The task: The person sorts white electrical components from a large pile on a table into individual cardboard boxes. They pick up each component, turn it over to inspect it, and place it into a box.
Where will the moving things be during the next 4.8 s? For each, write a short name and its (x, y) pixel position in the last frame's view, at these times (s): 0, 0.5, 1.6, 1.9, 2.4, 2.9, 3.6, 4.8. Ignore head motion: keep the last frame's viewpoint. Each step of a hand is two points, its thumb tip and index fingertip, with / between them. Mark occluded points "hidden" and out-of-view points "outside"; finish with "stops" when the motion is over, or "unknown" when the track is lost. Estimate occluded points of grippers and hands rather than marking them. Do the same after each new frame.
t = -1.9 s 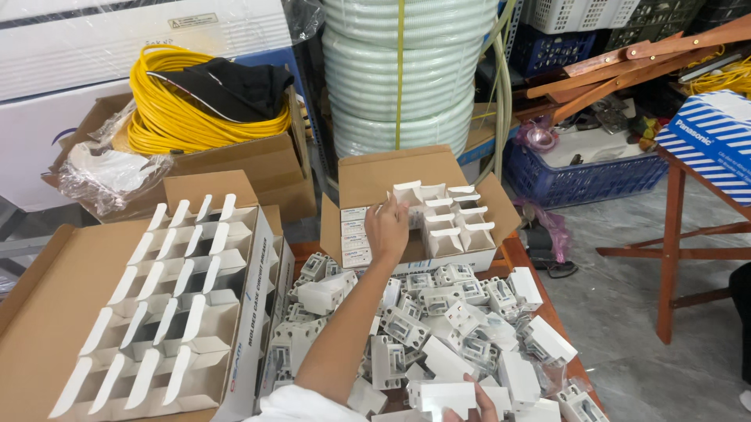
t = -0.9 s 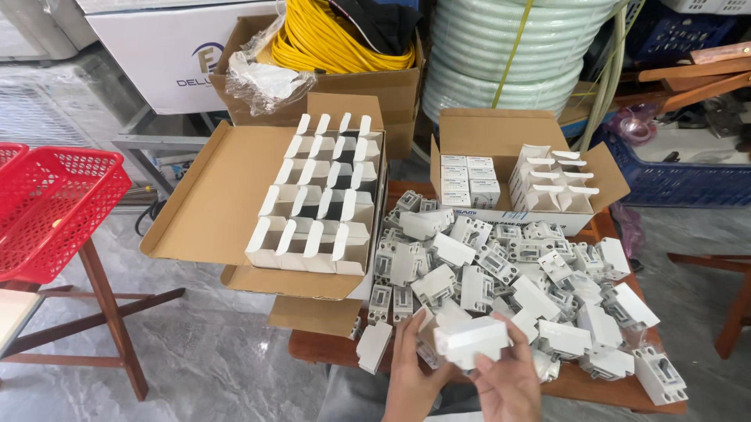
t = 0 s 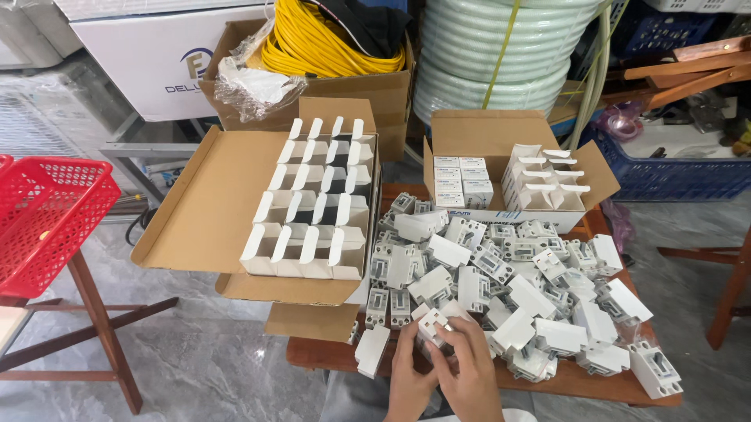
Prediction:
small white cardboard box: (445, 327) (444, 324) (443, 336) (443, 334) (445, 334) (443, 337) stops
white circuit breaker: (435, 327) (436, 328) (433, 337) (434, 335) (435, 336) (435, 339) (431, 345) hidden
small clear plastic packet: hidden hidden hidden hidden (605, 277) (552, 300) hidden hidden
left hand: (446, 354)/(428, 317) (446, 352)/(431, 317) (452, 360)/(418, 323) (453, 359)/(419, 322) (455, 358)/(423, 323) (456, 362)/(429, 326) (449, 361)/(424, 330) (429, 352)/(428, 340)
right hand: (432, 346)/(438, 330) (436, 344)/(440, 329) (582, 312)/(584, 294) (576, 289)/(576, 284) (615, 274)/(618, 274) (571, 298)/(558, 289) (456, 335)/(448, 327) (453, 363)/(449, 340)

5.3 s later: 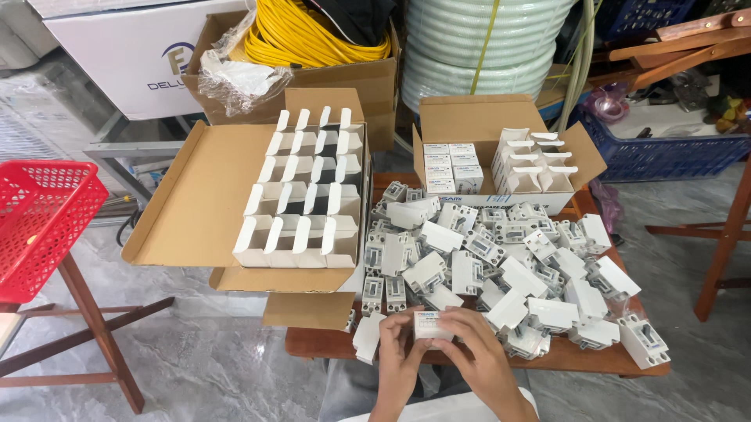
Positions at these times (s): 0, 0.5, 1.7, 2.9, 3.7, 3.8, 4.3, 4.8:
small white cardboard box: (433, 327) (432, 329) (434, 327) (468, 182) stops
left hand: (428, 335)/(412, 322) (431, 337)/(421, 311) (417, 330)/(420, 306) (418, 323)/(435, 325) (420, 322)/(436, 325) (423, 324)/(436, 326) (438, 334)/(442, 323) (503, 326)/(488, 307)
right hand: (441, 339)/(439, 317) (443, 338)/(434, 326) (427, 347)/(433, 330) (454, 187)/(474, 179) (455, 176)/(473, 184) (456, 178)/(476, 184) (504, 216)/(510, 194) (561, 320)/(551, 314)

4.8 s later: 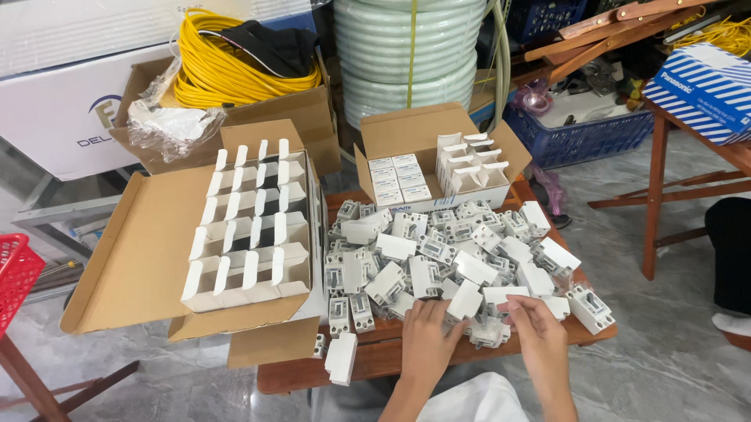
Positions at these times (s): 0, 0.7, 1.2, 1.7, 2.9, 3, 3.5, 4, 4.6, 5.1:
white circuit breaker: (465, 301) (408, 298) (396, 309) (399, 308) (396, 314) (396, 314) (399, 317) (399, 318) (395, 314) (397, 311)
left hand: (467, 322)/(451, 306) (390, 306)/(394, 295) (404, 326)/(390, 297) (389, 326)/(388, 300) (387, 327)/(390, 305) stops
right hand: (514, 305)/(506, 301) (425, 287)/(422, 269) (410, 307)/(403, 296) (410, 309)/(406, 291) (396, 328)/(397, 295) (396, 327)/(397, 296) (396, 324)/(398, 302) (399, 317)/(400, 302) (405, 308)/(397, 291) (407, 304)/(400, 286)

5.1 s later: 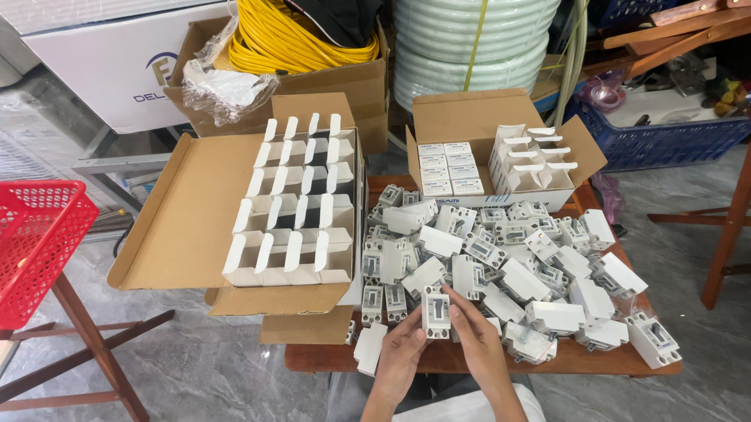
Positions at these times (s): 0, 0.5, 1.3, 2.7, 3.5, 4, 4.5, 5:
left hand: (424, 329)/(427, 304) (433, 334)/(429, 302) (431, 336)/(426, 300) (415, 317)/(436, 308) (417, 317)/(431, 303) (417, 320)/(423, 298) (421, 323)/(424, 297) (430, 329)/(424, 298)
right hand: (450, 308)/(442, 286) (455, 308)/(444, 286) (446, 320)/(442, 291) (431, 333)/(427, 302) (432, 329)/(425, 316) (450, 323)/(447, 294) (452, 322)/(449, 295) (458, 319)/(454, 296)

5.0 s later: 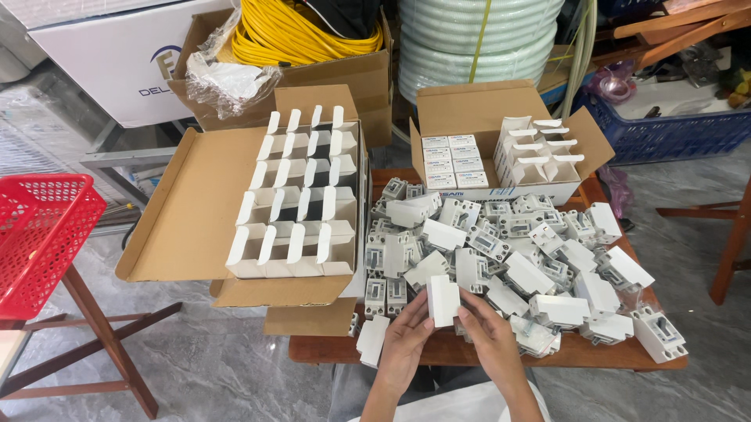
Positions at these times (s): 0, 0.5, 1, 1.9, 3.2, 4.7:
left hand: (433, 321)/(427, 290) (432, 320)/(429, 292) (417, 311)/(425, 293) (427, 318)/(425, 296) stops
right hand: (460, 311)/(457, 289) (460, 312)/(456, 292) (446, 322)/(449, 298) (464, 306)/(455, 291) (450, 311)/(449, 286) (446, 314)/(448, 287)

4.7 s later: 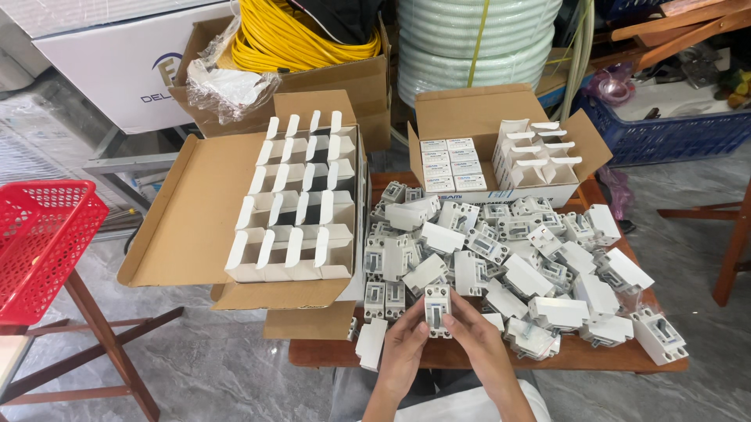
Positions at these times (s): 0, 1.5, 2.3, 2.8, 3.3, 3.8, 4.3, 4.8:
white circuit breaker: (438, 312) (434, 316) (450, 317) (465, 301) (482, 301) (481, 303) (471, 317) (453, 308)
right hand: (445, 317)/(447, 290) (437, 335)/(433, 297) (447, 336)/(444, 301) (480, 303)/(470, 285) (501, 299)/(473, 288) (498, 298)/(472, 287) (487, 304)/(473, 279) (441, 330)/(458, 300)

